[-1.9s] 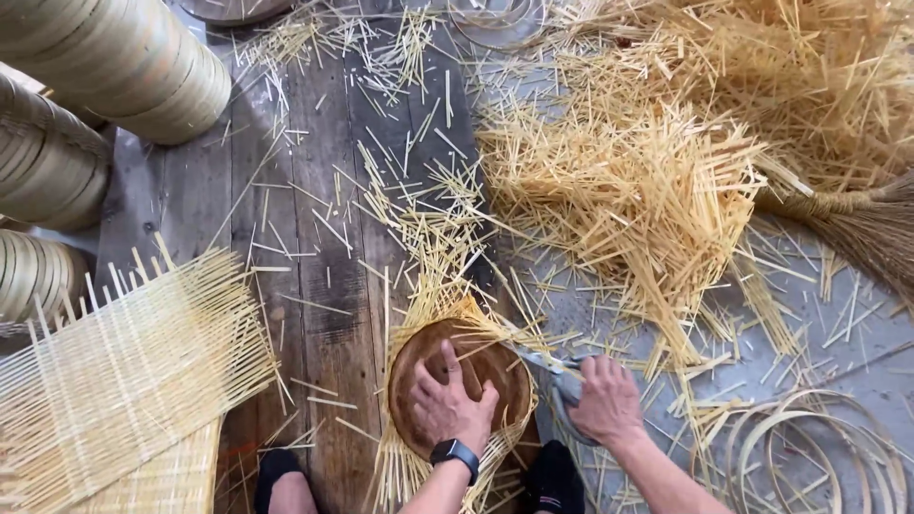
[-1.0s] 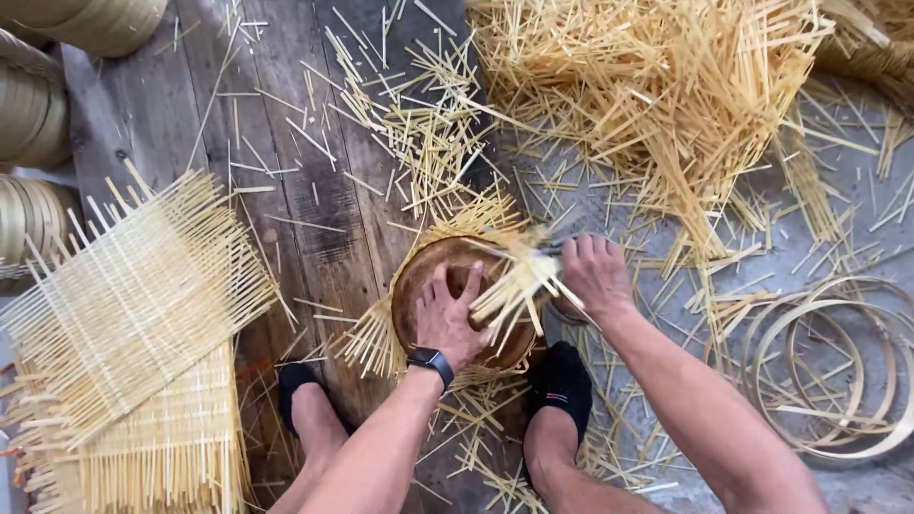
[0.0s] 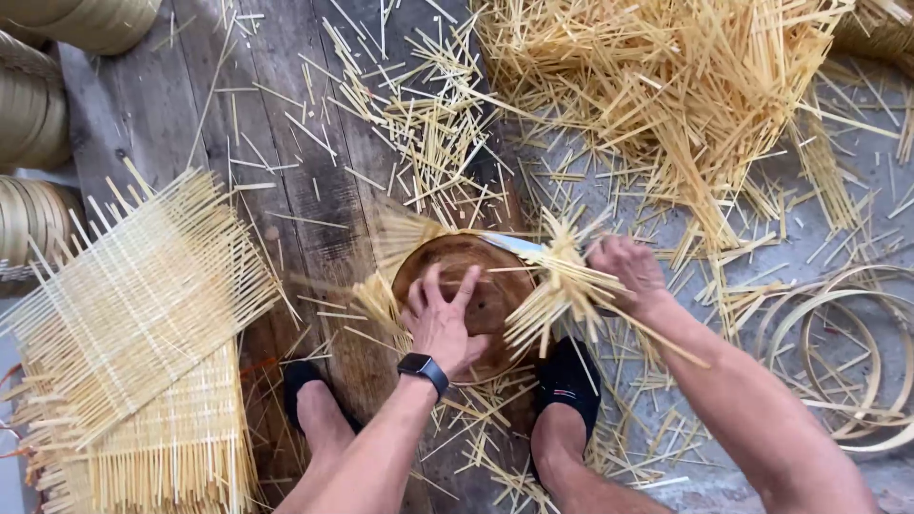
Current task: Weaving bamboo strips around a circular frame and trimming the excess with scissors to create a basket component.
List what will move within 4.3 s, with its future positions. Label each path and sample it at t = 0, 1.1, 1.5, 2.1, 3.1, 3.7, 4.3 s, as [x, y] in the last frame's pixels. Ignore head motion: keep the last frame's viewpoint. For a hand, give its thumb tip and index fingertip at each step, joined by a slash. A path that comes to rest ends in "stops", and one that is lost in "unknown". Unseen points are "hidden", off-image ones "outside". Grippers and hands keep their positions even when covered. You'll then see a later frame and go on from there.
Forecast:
large metal scissors: [550, 257] [552, 260] [576, 293] [601, 287] [625, 268] [656, 279] [656, 279]
round wooden mold: [466, 304] [468, 309] [473, 312] [466, 306] [460, 310] [473, 331] [466, 330]
round woven bamboo tray: [466, 304] [468, 309] [473, 312] [466, 306] [460, 310] [473, 331] [466, 330]
left hand: [481, 344]/[478, 264] [504, 338]/[466, 259] [502, 334]/[460, 260] [485, 341]/[471, 261] [490, 349]/[478, 283] [487, 260]/[470, 256] [466, 242]/[449, 237]
right hand: [592, 258]/[607, 256] [569, 273]/[582, 268] [584, 264]/[587, 234] [601, 261]/[609, 249] [622, 250]/[617, 243] [531, 312]/[540, 298] [531, 307]/[539, 308]

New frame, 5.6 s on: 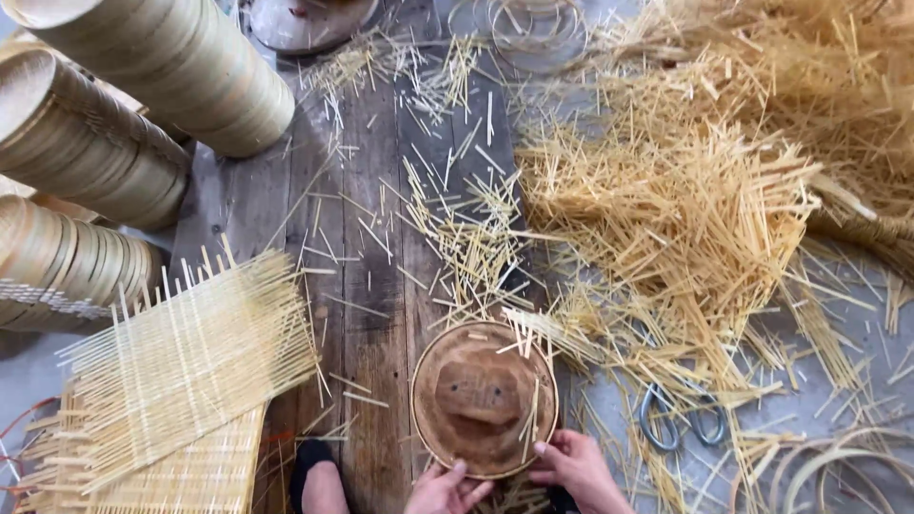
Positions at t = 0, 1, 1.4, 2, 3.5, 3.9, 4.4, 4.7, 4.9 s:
round wooden mold: [484, 398] [514, 387] [528, 425] [550, 469] [495, 449] hidden hidden hidden hidden
round woven bamboo tray: [484, 398] [504, 365] [447, 389] [422, 365] hidden hidden hidden hidden hidden
woven bamboo mat: [190, 364] [190, 364] [190, 364] [190, 364] [428, 341] [474, 393] [484, 389] [483, 372] [486, 367]
left hand: [459, 458]/[464, 448] [482, 397]/[475, 360] [390, 352]/[401, 350] [409, 409]/[415, 404] [458, 441]/[466, 436] [467, 432]/[440, 400] [459, 422]/[420, 393] [465, 415]/[429, 385] [467, 417]/[432, 381]
right hand: [538, 445]/[536, 447] [483, 419]/[530, 356] [549, 452]/[571, 391] [602, 448]/[567, 425] [611, 388]/[560, 386] [568, 413]/[562, 400] [612, 404]/[612, 396] outside outside

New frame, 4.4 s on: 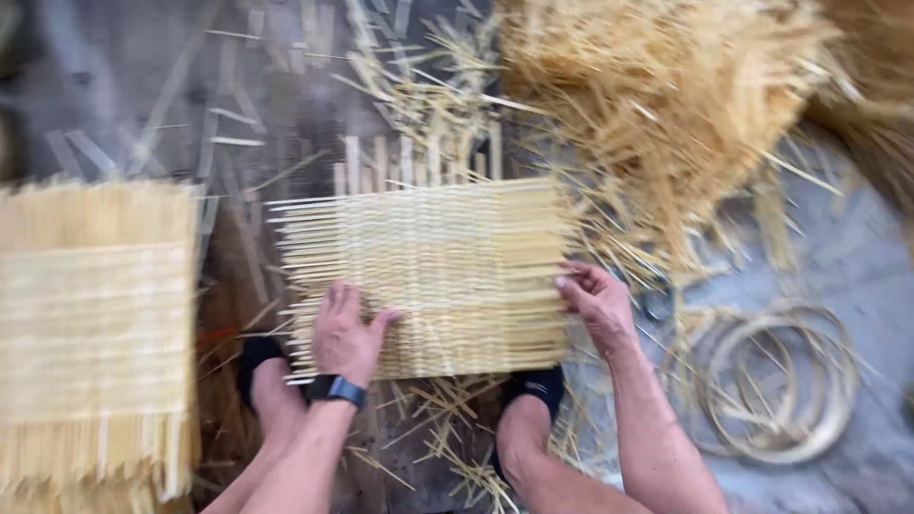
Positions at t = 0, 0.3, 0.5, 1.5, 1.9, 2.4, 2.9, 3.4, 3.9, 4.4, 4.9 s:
woven bamboo mat: [426, 278] [425, 260] [428, 255] [430, 257] [428, 258] [415, 270] stops
thin bamboo hoop: hidden hidden [791, 387] [800, 405] [814, 416] [626, 280] [467, 264] [432, 260] [429, 268] stops
left hand: [398, 314]/[350, 286] [405, 306]/[361, 276] [406, 308]/[365, 272] [380, 312]/[342, 286] [376, 312]/[339, 286] [481, 246]/[490, 194] [335, 224]/[350, 247] [349, 256]/[345, 251] [358, 279]/[352, 265] [363, 282]/[358, 274] [363, 282]/[357, 276]
right hand: [556, 288]/[555, 279] [720, 378]/[762, 375] [720, 410]/[732, 406] [728, 447]/[745, 437] [747, 444]/[759, 450] [831, 206]/[770, 230] [580, 192]/[588, 238] [510, 245]/[513, 233] [502, 246]/[508, 236] [503, 249]/[511, 241] [502, 252]/[506, 244]

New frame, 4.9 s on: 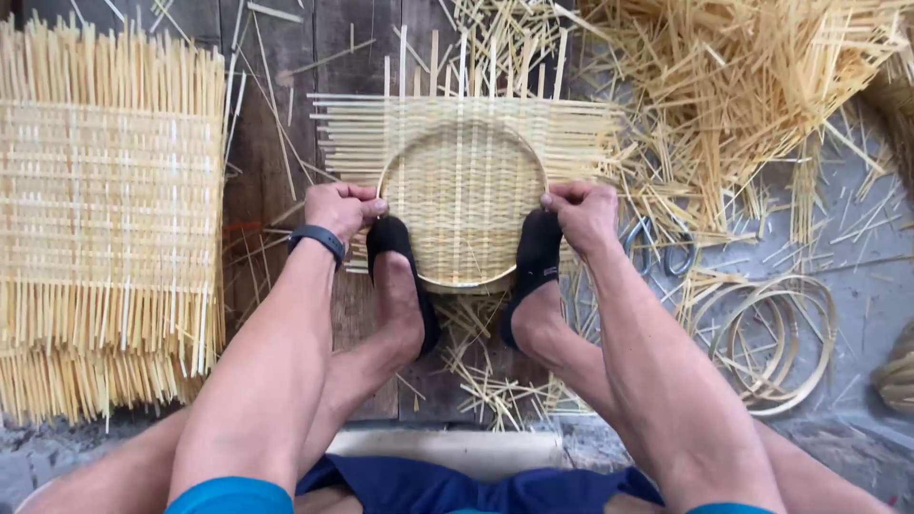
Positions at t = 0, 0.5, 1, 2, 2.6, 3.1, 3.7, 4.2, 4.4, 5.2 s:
large metal scissors: [653, 240] [653, 240] [653, 240] [653, 240] [653, 240] [653, 240] [628, 266] [581, 282] [560, 234] [561, 201]
round wooden mold: hidden hidden hidden hidden hidden [511, 157] [471, 189] [473, 200] [473, 200] [475, 208]
woven bamboo mat: [463, 193] [463, 146] [448, 160] [444, 174] [443, 207] [560, 124] [498, 170] [493, 180] [490, 184] [494, 191]
thin bamboo hoop: [463, 203] [472, 174] [454, 191] [449, 201] [446, 221] hidden hidden hidden hidden hidden
left hand: [383, 204]/[377, 196] [464, 81]/[465, 88] [448, 96]/[445, 105] [383, 79]/[378, 69] [386, 142]/[374, 169] [517, 239]/[524, 224] [503, 211]/[463, 138] [507, 205]/[459, 149] [502, 206]/[449, 152] [501, 217]/[451, 156]
right hand: [544, 200]/[549, 192] [420, 270]/[428, 210] [471, 110]/[472, 109] [402, 103]/[412, 110] [475, 95]/[479, 85] [654, 276]/[662, 275] [621, 290]/[612, 275] [574, 299]/[607, 278] [555, 265]/[594, 248] [598, 205]/[604, 208]

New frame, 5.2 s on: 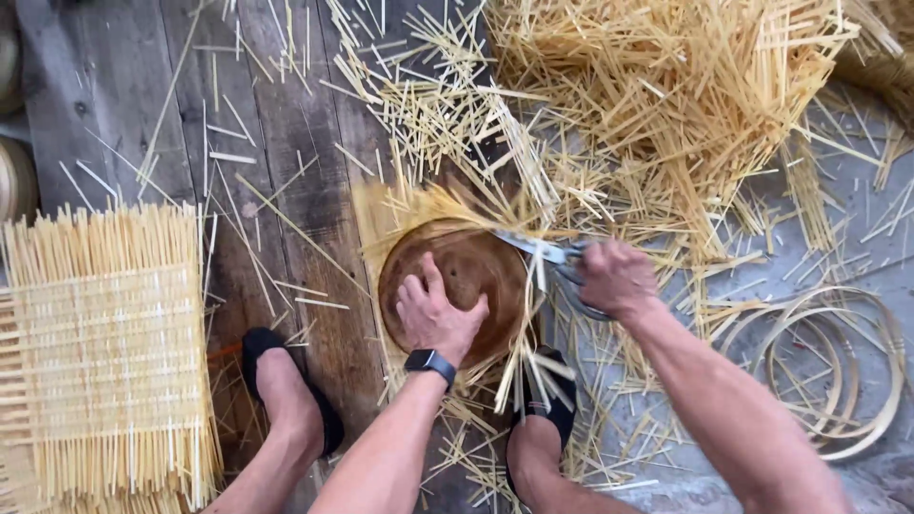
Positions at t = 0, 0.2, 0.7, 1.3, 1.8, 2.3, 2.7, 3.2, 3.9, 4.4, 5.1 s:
large metal scissors: [554, 256] [537, 254] [541, 258] [540, 255] [520, 252] [528, 255] [524, 246] [528, 256] [519, 253] [530, 257] [624, 225]
round wooden mold: [454, 293] [457, 298] [454, 299] [441, 293] [451, 304] [444, 307] [448, 301] [446, 309] stops
woven bamboo mat: [451, 286] [454, 290] [452, 293] [441, 293] [451, 304] [444, 307] [448, 301] [446, 309] stops
left hand: [482, 295]/[421, 250] [482, 305]/[432, 249] [470, 327]/[452, 255] [494, 321]/[457, 264] [478, 349]/[478, 292] [451, 371]/[478, 310] [481, 330]/[436, 252] [459, 344]/[447, 258] [491, 319]/[457, 270] [474, 351]/[470, 289] [484, 346]/[471, 287]
right hand: [585, 257]/[595, 256] [554, 271]/[591, 254] [558, 275]/[574, 250] [567, 272]/[578, 242] [559, 264]/[555, 241] [569, 261]/[575, 248] [558, 257]/[568, 246] [568, 267]/[576, 255] [550, 262]/[561, 239] [563, 260]/[579, 260] [608, 237]/[620, 265]

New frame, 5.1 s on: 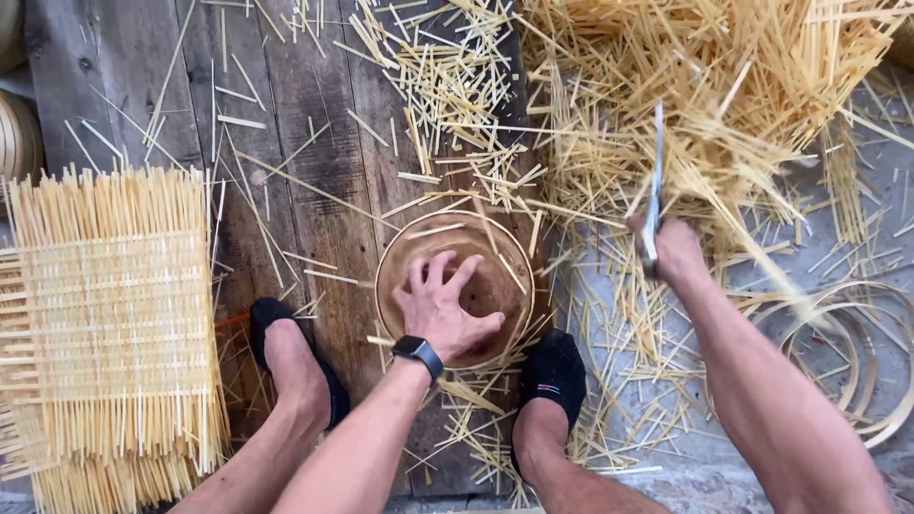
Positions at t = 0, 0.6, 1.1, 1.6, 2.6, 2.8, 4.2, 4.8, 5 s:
large metal scissors: [653, 207] [547, 245] [558, 244] [640, 218] stops
round wooden mold: [456, 288] [458, 289] [459, 291] [465, 292] [459, 295] [459, 294] [459, 268] [548, 272] [601, 284]
woven bamboo mat: [456, 288] [458, 289] [459, 291] [465, 292] [459, 295] [459, 294] [434, 253] [437, 249] [429, 298]
left hand: [498, 330]/[487, 268] [500, 325]/[481, 261] [494, 335]/[485, 270] [478, 249]/[463, 211] [392, 273]/[383, 266] [397, 275]/[388, 270] [409, 321]/[403, 313] [369, 250]/[382, 242] [376, 339]/[376, 334]
right hand: [635, 219]/[645, 250] [568, 268]/[591, 240] [572, 261]/[605, 246] [638, 274]/[667, 249] [524, 296]/[538, 314] [524, 294]/[539, 312] [460, 318]/[525, 235] [572, 284]/[557, 251] [614, 307]/[615, 271]

